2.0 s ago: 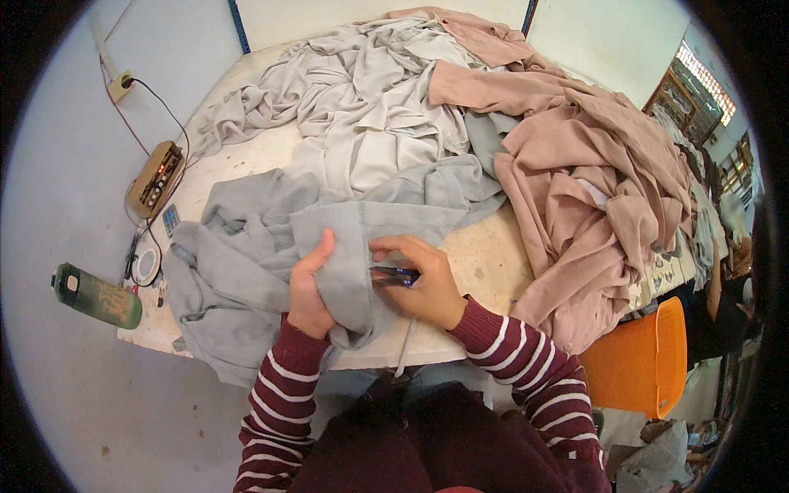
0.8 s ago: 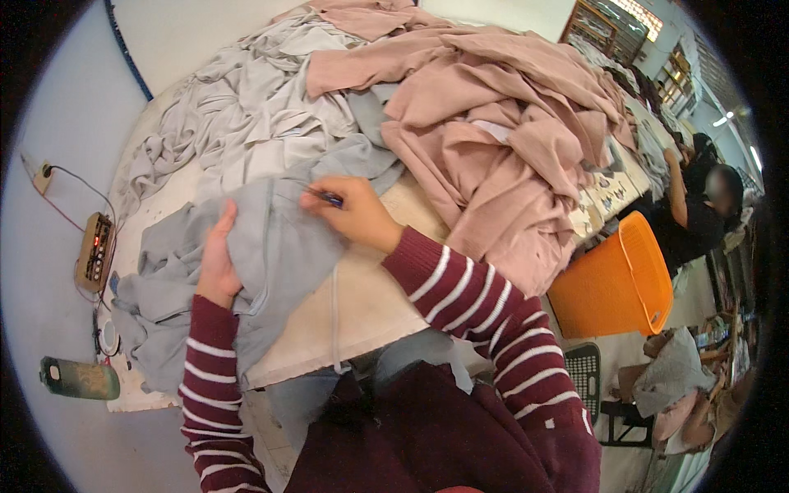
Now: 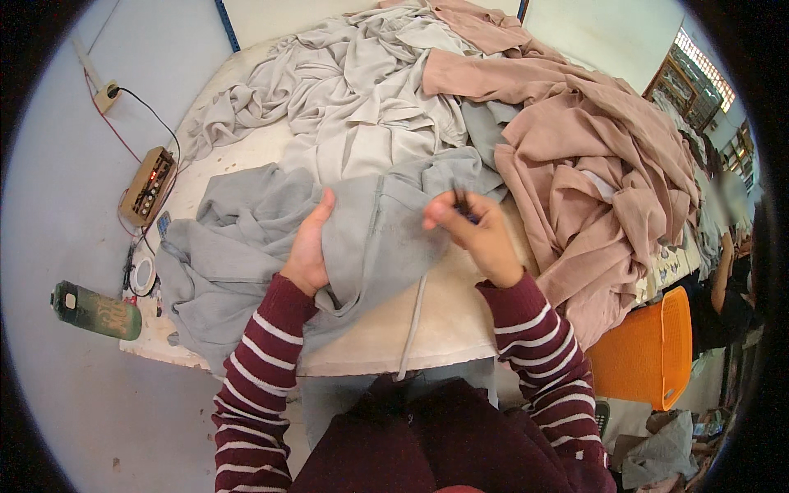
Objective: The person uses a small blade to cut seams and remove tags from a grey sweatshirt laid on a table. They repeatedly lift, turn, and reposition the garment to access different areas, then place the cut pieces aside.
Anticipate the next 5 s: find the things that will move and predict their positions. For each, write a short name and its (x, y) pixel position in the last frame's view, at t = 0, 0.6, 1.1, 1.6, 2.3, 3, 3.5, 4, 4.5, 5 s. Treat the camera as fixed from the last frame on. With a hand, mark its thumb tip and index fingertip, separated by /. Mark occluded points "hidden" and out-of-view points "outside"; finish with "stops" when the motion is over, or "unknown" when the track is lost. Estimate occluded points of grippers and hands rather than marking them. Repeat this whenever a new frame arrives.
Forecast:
blue-grey garment: (302, 246) (300, 241) (301, 244) (301, 240) (296, 240) (268, 231) (278, 254) (290, 249) stops
blue-handled thread snips: (465, 207) (565, 180) (424, 224) (483, 196) (444, 212) (477, 195) (439, 192) (428, 213) (438, 212) (447, 190)
left hand: (329, 189)/(371, 195) (326, 189)/(364, 195) (322, 189)/(356, 194) (300, 183)/(329, 187) (300, 186)/(326, 187) (87, 165)/(119, 157) (376, 174)/(376, 169) (383, 211)/(381, 211) (320, 194)/(325, 191) (388, 221)/(379, 209)
right hand: (433, 206)/(424, 212) (522, 159)/(537, 151) (410, 227)/(418, 218) (455, 183)/(458, 180) (430, 218)/(436, 205) (441, 213)/(454, 210) (398, 198)/(406, 169) (395, 206)/(397, 233) (417, 193)/(416, 219) (412, 196)/(424, 157)

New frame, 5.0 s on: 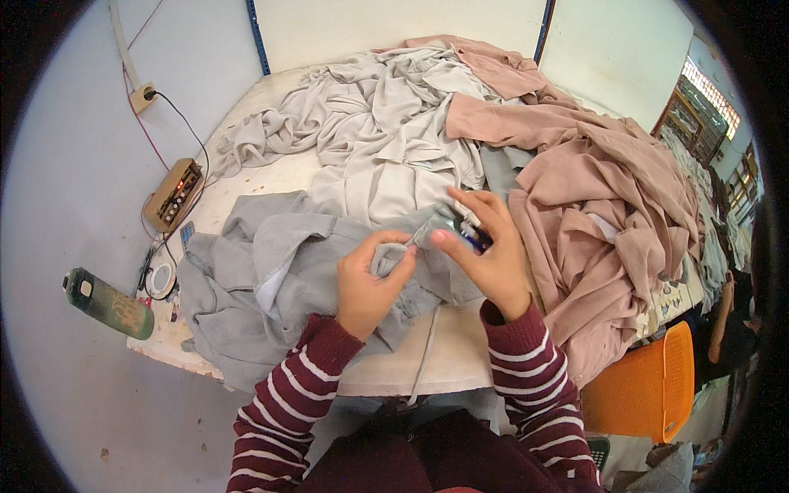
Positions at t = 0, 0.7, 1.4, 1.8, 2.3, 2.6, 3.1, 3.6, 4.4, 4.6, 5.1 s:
blue-grey garment: (314, 271) (314, 272) (309, 272) (307, 281) (314, 298) (316, 307) (318, 305) (324, 307) (325, 306) (327, 303) (332, 299)
blue-handled thread snips: (466, 229) (461, 248) (439, 250) (449, 260) (497, 289) (508, 273) (513, 309) (454, 348) (438, 356) (562, 269) (439, 322)
left hand: (411, 255)/(403, 243) (409, 248)/(402, 242) (414, 252)/(409, 239) (420, 260)/(414, 246) (444, 320)/(429, 295) (363, 287)/(399, 291) (377, 331)/(383, 348) (392, 341)/(395, 354) (420, 350)/(407, 343) (407, 342)/(395, 343) (340, 281)/(328, 267)
right hand: (436, 233)/(448, 198) (435, 249)/(444, 232) (431, 253)/(436, 239) (438, 264)/(444, 248) (463, 294)/(471, 267) (476, 273)/(500, 229) (474, 303)/(482, 284) (426, 354)/(435, 336) (414, 354)/(416, 327) (536, 255)/(535, 252) (416, 337)/(412, 303)

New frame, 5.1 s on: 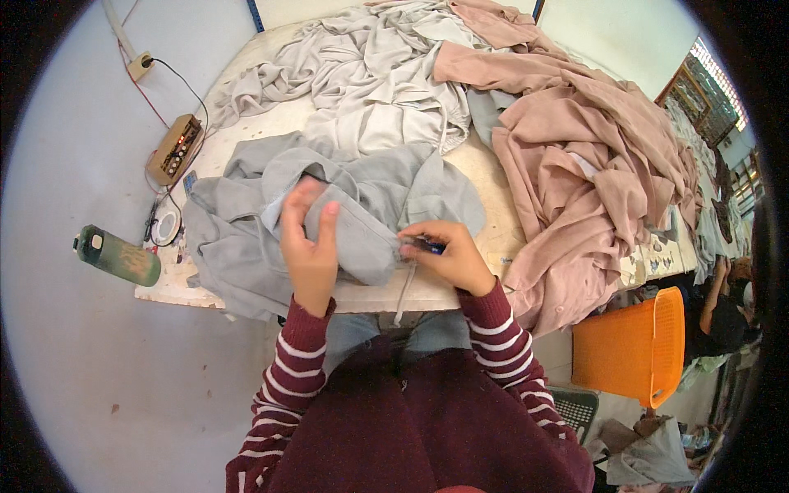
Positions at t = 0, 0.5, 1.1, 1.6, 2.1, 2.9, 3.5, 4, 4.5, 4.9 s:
blue-grey garment: (323, 219) (322, 207) (310, 200) (313, 199) (317, 202) (313, 200) (314, 202) (309, 204) (314, 207) (316, 208)
blue-handled thread snips: (423, 244) (460, 234) (454, 169) (458, 225) (472, 216) (512, 183) (462, 214) (449, 208) (458, 181) (465, 212)
left hand: (328, 199)/(318, 188) (383, 207)/(393, 223) (405, 248)/(414, 202) (408, 248)/(411, 192) (408, 247)/(404, 185) (424, 211)/(436, 171) (416, 216)/(420, 172) (402, 202)/(393, 151) (355, 193)/(382, 185) (367, 203)/(391, 203)
right hand: (402, 258)/(398, 226) (422, 238)/(426, 197) (422, 173)/(427, 143) (433, 227)/(437, 215) (441, 217)/(444, 196) (471, 177)/(466, 173) (438, 220)/(441, 206) (415, 216)/(418, 211) (427, 184)/(433, 155) (424, 208)/(423, 200)

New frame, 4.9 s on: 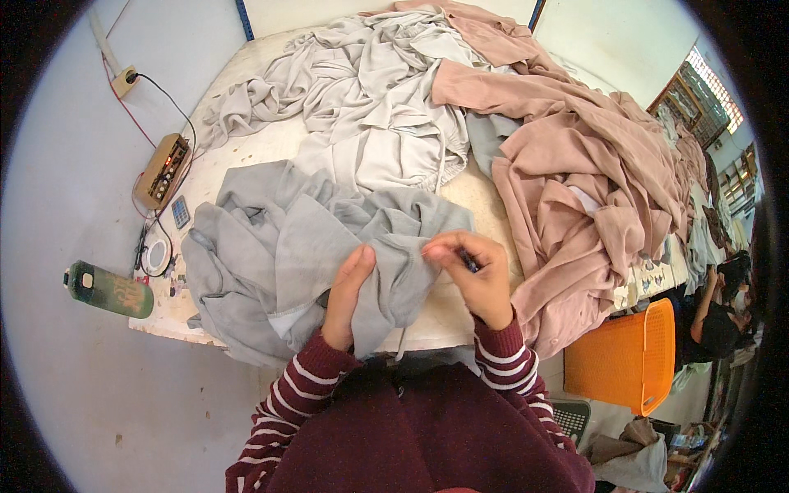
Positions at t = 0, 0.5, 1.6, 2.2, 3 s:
blue-handled thread snips: (467, 259) (558, 238) (436, 293) (438, 289) (469, 261)
left hand: (368, 248)/(391, 246) (328, 252)/(357, 242) (350, 256)/(375, 255) (357, 257)/(379, 253) (361, 254)/(387, 253)
right hand: (426, 255)/(425, 246) (547, 213)/(548, 208) (413, 299)/(422, 278) (415, 299)/(420, 276) (431, 253)/(442, 232)

